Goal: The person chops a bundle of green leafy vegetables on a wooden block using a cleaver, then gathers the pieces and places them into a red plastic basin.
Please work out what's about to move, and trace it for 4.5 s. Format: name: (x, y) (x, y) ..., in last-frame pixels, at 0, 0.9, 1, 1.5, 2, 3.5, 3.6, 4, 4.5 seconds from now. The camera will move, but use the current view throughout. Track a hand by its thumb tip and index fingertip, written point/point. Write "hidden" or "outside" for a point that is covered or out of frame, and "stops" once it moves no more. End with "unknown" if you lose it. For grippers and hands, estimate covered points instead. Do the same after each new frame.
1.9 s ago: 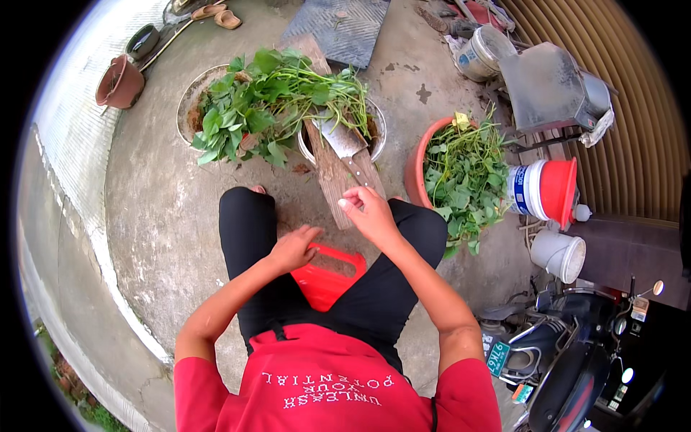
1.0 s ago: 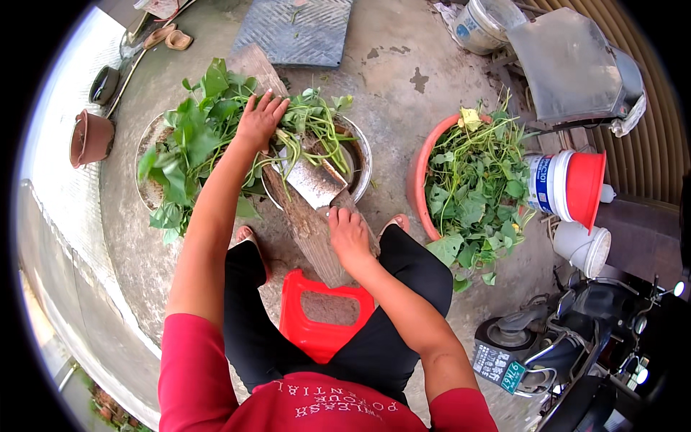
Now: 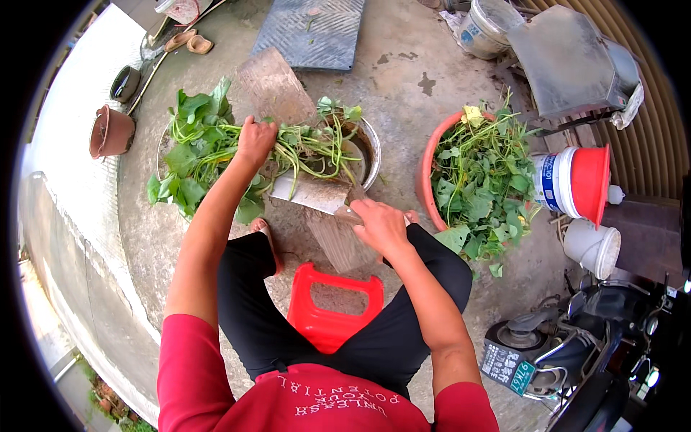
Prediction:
metal cleaver: (317, 195) (346, 119) (333, 126) (316, 130) (320, 130) (313, 145) (308, 124) (312, 134) (331, 144)
bundle of leafy green vines: (243, 148) (257, 194) (256, 195) (246, 200) stops
left hand: (268, 129)/(267, 129) (275, 182)/(273, 172) (276, 184)/(273, 175) (270, 182)/(271, 178) (275, 187)/(274, 179) stops
right hand: (358, 222)/(358, 208) (343, 172)/(356, 164) (337, 171)/(350, 165) (333, 175)/(348, 162) (338, 174)/(354, 168) (328, 184)/(344, 180) (319, 173)/(337, 166) (327, 179)/(344, 175) (346, 197)/(362, 192)

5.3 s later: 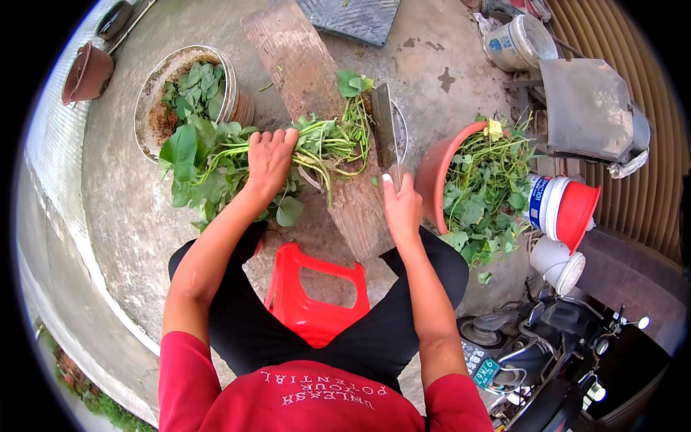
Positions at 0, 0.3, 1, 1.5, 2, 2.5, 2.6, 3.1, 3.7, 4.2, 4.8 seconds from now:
metal cleaver: (384, 132) (363, 131) (361, 132) (383, 112) (340, 124) (351, 91) (341, 115) (342, 120) (334, 107) (341, 100) (351, 119)
bundle of leafy green vines: (255, 157) (272, 148) (281, 143) (282, 148) (285, 185) (269, 180) (269, 180) (269, 183) (265, 183) (264, 184) (279, 188)
left hand: (282, 141)/(287, 137) (299, 146)/(307, 139) (318, 143)/(327, 138) (302, 142)/(309, 131) (308, 164)/(294, 139) (294, 152)/(298, 144) (296, 155)/(300, 147) (294, 158)/(300, 151) (295, 156)/(300, 149) (298, 153)/(301, 147) (298, 152)/(298, 143)
right hand: (388, 175)/(399, 179) (373, 177)/(386, 180) (375, 183)/(386, 185) (383, 173)/(393, 173) (353, 171)/(370, 165) (358, 156)/(374, 148) (353, 159)/(370, 154) (353, 162)/(371, 159) (346, 161)/(363, 158) (348, 162)/(365, 158) (352, 172)/(369, 170)

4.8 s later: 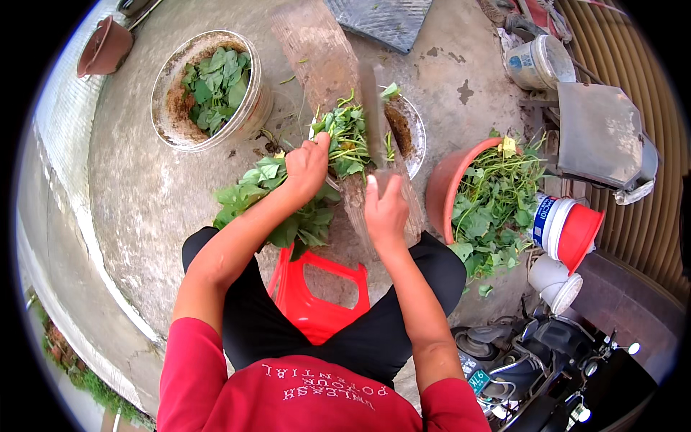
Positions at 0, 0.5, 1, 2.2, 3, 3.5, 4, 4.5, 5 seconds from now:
metal cleaver: (374, 123) (363, 136) (375, 135) (392, 151) (411, 143) (369, 134) (373, 111) (367, 128) (356, 130)
left hand: (315, 150)/(316, 141) (318, 153)/(318, 143) (319, 149)/(319, 141) (319, 156)/(320, 146) (326, 161)/(330, 154) (334, 151)/(333, 136) (322, 155)/(323, 145) stops
right hand: (369, 176)/(386, 175) (363, 181)/(380, 180) (372, 186)/(388, 185) (401, 192)/(413, 191) (411, 181)/(423, 181) (375, 183)/(390, 182) (377, 168)/(393, 164) (375, 170)/(390, 171) (366, 173)/(382, 172)

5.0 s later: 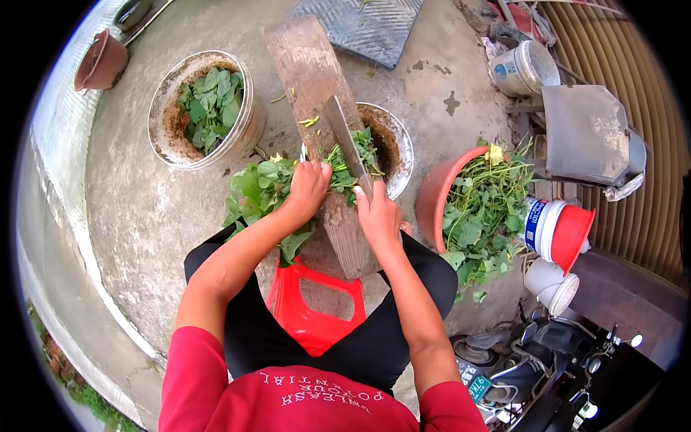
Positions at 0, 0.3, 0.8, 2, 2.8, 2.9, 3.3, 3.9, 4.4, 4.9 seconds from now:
metal cleaver: (347, 144) (345, 142) (353, 154) (363, 142) (352, 140) (356, 137) (353, 141) (376, 143) (363, 143) (354, 133)
bundle of leafy green vines: (286, 194) (286, 191) (285, 195) (298, 188) (297, 198) (296, 199) (299, 200) (300, 197) (314, 189) (312, 193)
left hand: (319, 171)/(319, 164) (319, 171)/(319, 163) (319, 172)/(318, 164) (336, 155)/(336, 153) (323, 170)/(322, 160) (322, 170)/(322, 160) (324, 172)/(323, 160) (324, 171)/(324, 159) (334, 169)/(334, 146) (325, 166)/(325, 153)
right hand: (358, 185)/(374, 184) (360, 184)/(377, 180) (360, 199)/(376, 199) (369, 187)/(385, 190) (364, 182)/(380, 183) (364, 182)/(380, 183) (363, 184)/(379, 182) (380, 188)/(395, 190) (371, 186)/(388, 186) (366, 184)/(382, 183)

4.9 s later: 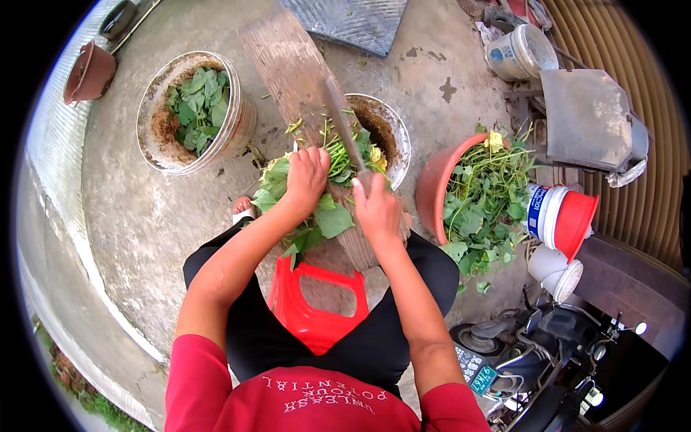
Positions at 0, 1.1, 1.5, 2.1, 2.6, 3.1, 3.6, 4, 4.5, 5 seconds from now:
metal cleaver: (342, 130) (354, 143) (369, 129) (360, 113) (350, 131) (352, 132) (362, 128) (349, 148) (345, 133) (382, 132)
left hand: (316, 164)/(315, 150) (317, 160)/(317, 151) (331, 150)/(331, 146) (318, 164)/(318, 149) (321, 165)/(322, 151) (319, 162)/(320, 150) (319, 162)/(320, 148) (319, 162)/(319, 150) (320, 164)/(321, 153) (313, 170)/(313, 151)
right hand: (357, 181)/(374, 179) (365, 186)/(380, 185) (375, 182)/(390, 184) (362, 179)/(378, 176) (358, 187)/(375, 186) (362, 185)/(379, 182) (364, 186)/(382, 182) (364, 192)/(380, 191) (352, 177)/(369, 175) (385, 175)/(400, 179)

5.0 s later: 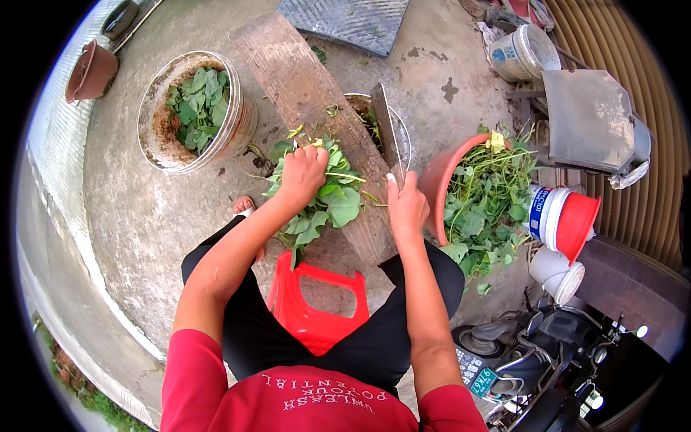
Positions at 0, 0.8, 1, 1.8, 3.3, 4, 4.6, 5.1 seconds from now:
metal cleaver: (387, 132) (384, 130) (356, 144) (345, 138) (373, 119) (345, 134) (350, 139) (369, 127)
left hand: (317, 170)/(316, 150) (329, 158)/(326, 144) (329, 160)/(321, 141) (327, 170)/(331, 160) (332, 160)/(344, 142) (321, 165)/(332, 152) (324, 174)/(334, 152) (328, 163)/(340, 143)
right hand: (388, 175)/(404, 179) (383, 193)/(397, 190) (365, 188)/(382, 186) (356, 183)/(372, 181) (374, 178)/(390, 178) (357, 178)/(374, 177) (361, 182)/(377, 182) (371, 182)/(387, 183)

